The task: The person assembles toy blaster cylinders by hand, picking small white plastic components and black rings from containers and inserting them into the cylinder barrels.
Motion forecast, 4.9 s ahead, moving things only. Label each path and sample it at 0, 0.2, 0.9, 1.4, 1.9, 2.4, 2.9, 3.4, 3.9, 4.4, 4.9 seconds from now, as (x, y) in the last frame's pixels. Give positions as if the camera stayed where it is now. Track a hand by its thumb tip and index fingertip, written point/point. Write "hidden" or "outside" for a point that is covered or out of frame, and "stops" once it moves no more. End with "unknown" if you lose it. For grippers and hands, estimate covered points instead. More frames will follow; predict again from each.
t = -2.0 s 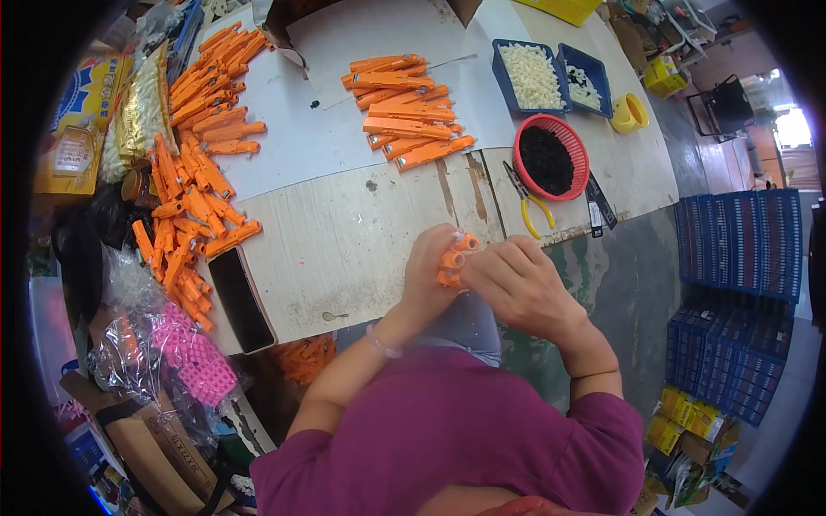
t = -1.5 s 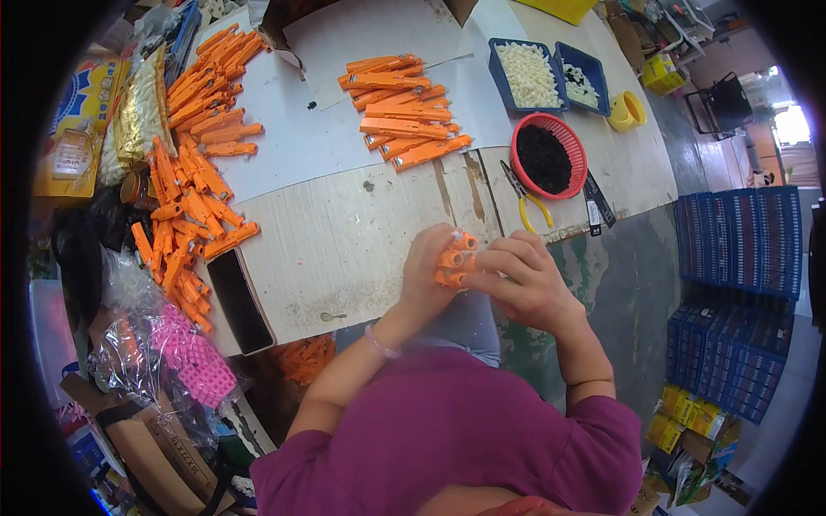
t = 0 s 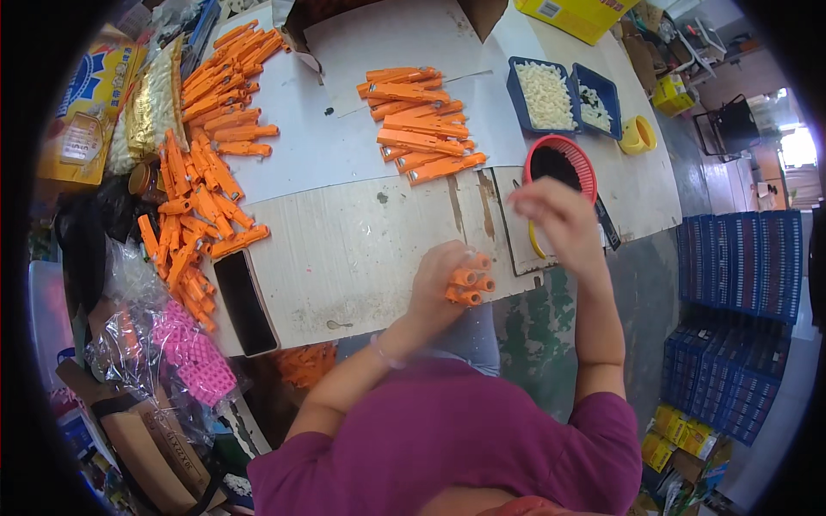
right hand: (531, 188)/(527, 180) (502, 270)/(501, 258) (509, 282)/(504, 271) (551, 119)/(556, 121) (557, 120)/(557, 127) (516, 292)/(522, 283) (520, 296)/(517, 286) (505, 304)/(505, 298) (554, 113)/(563, 114) (534, 194)/(521, 181) (484, 284)/(484, 275)

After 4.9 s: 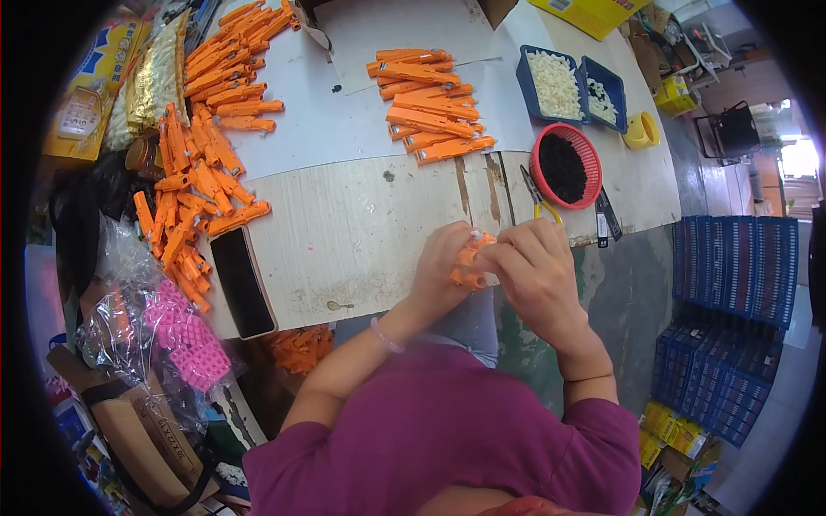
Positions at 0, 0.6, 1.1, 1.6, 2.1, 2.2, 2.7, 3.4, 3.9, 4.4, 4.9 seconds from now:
left hand: (483, 275)/(474, 233) (485, 276)/(475, 234) (483, 275)/(479, 237) (480, 259)/(472, 229) (480, 261)/(474, 231) (481, 261)/(474, 231) (481, 263)/(475, 232) (486, 270)/(473, 232) (484, 268)/(473, 231) (478, 264)/(471, 228) (473, 258)/(463, 223)
right hand: (491, 266)/(493, 256) (485, 266)/(486, 262) (495, 285)/(495, 275) (557, 107)/(562, 106) (545, 102)/(554, 103) (549, 97)/(556, 98) (552, 140)/(546, 134) (481, 290)/(482, 275) (502, 286)/(494, 273) (496, 294)/(498, 281) (509, 120)/(510, 122)

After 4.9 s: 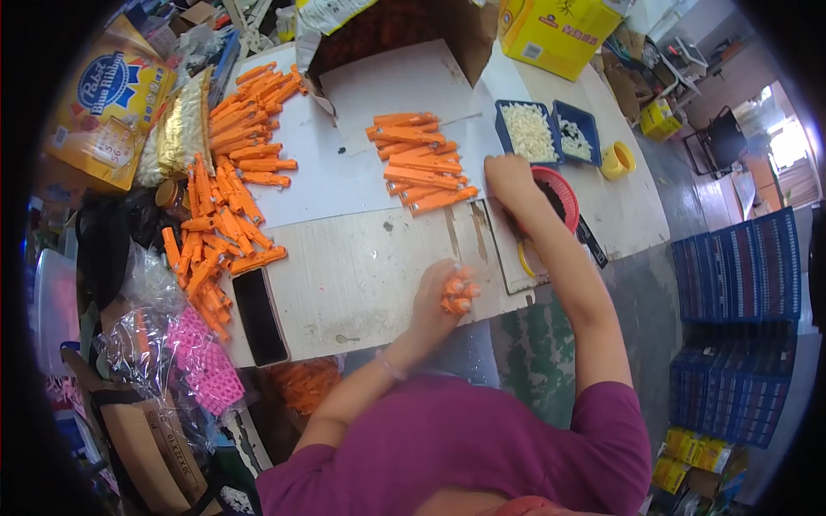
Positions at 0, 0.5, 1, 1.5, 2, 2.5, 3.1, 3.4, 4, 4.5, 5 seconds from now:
bunch of orange plastic barrels: (458, 292) (427, 90) (410, 115) (398, 111) stops
bunch of orange plastic barrels: (262, 165) (262, 165) (262, 165) (279, 174) (283, 174) (392, 249) (436, 271) (434, 293) (433, 298) (442, 298) (440, 304)
left hand: (466, 296)/(453, 265) (416, 113)/(415, 81) (402, 143)/(399, 101) (265, 184)/(280, 155) (282, 192)/(286, 159) (422, 272)/(390, 227) (453, 281)/(437, 246) (454, 297)/(434, 269) (452, 300)/(435, 273) (461, 304)/(441, 273) (465, 303)/(444, 272)
right hand: (491, 170)/(493, 171) (488, 204)/(486, 195) (484, 258)/(482, 252) (427, 276)/(426, 269) (427, 283)/(426, 274) (421, 252)/(417, 252) (462, 231)/(448, 232) (487, 245)/(485, 239) (545, 217)/(546, 213) (508, 247)/(511, 237) (473, 280)/(464, 272)

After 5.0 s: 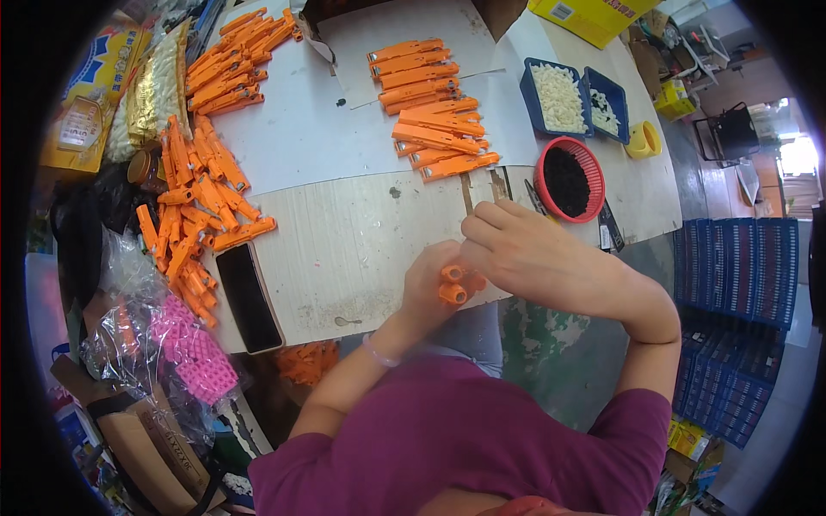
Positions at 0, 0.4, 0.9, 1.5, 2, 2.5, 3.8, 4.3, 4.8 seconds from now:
right hand: (498, 264)/(489, 254) (515, 265)/(502, 251) (586, 189)/(585, 182) (570, 202)/(575, 201) (559, 190)/(564, 188) (560, 190)/(563, 189) (531, 225)/(531, 218) (477, 278)/(468, 271) (531, 252)/(524, 228)

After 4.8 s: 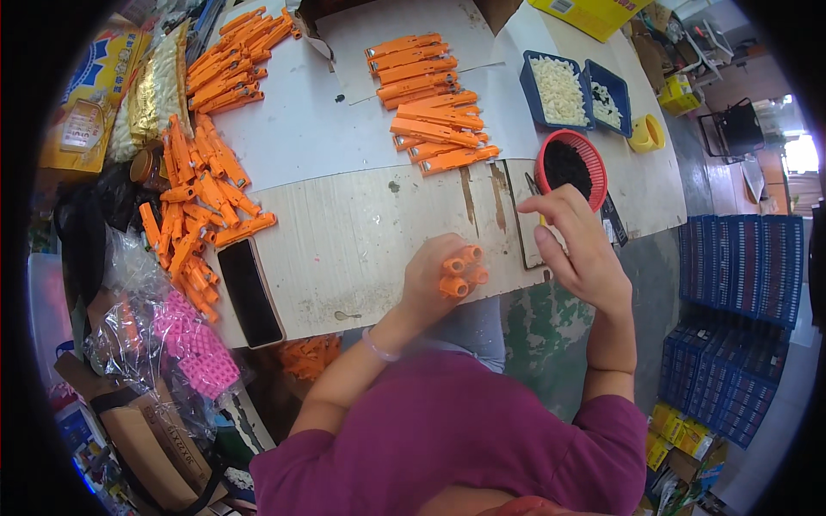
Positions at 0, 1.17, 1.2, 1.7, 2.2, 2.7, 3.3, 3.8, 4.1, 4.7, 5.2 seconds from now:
right hand: (528, 246)/(520, 222) (557, 189)/(561, 184) (555, 195)/(558, 189) (504, 286)/(495, 276) (488, 284)/(491, 275) (504, 280)/(504, 266) (576, 181)/(578, 176) (555, 176)/(558, 171) (555, 180)/(558, 176) (565, 184)/(566, 187) (481, 288)/(483, 279)

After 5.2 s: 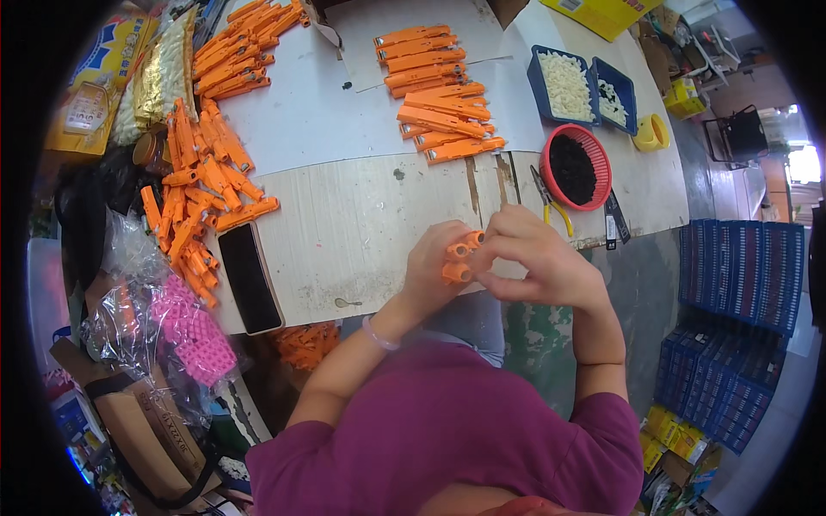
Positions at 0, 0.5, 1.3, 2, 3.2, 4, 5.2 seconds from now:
bunch of orange plastic barrels: (461, 258) (458, 260) (462, 257) (463, 258) (448, 273) (455, 252) (460, 255)
right hand: (485, 277)/(488, 267) (491, 288)/(484, 279) (501, 284)/(489, 271) (502, 271)/(499, 260) (500, 292)/(506, 286) (557, 89)/(561, 92) (483, 242)/(489, 232)

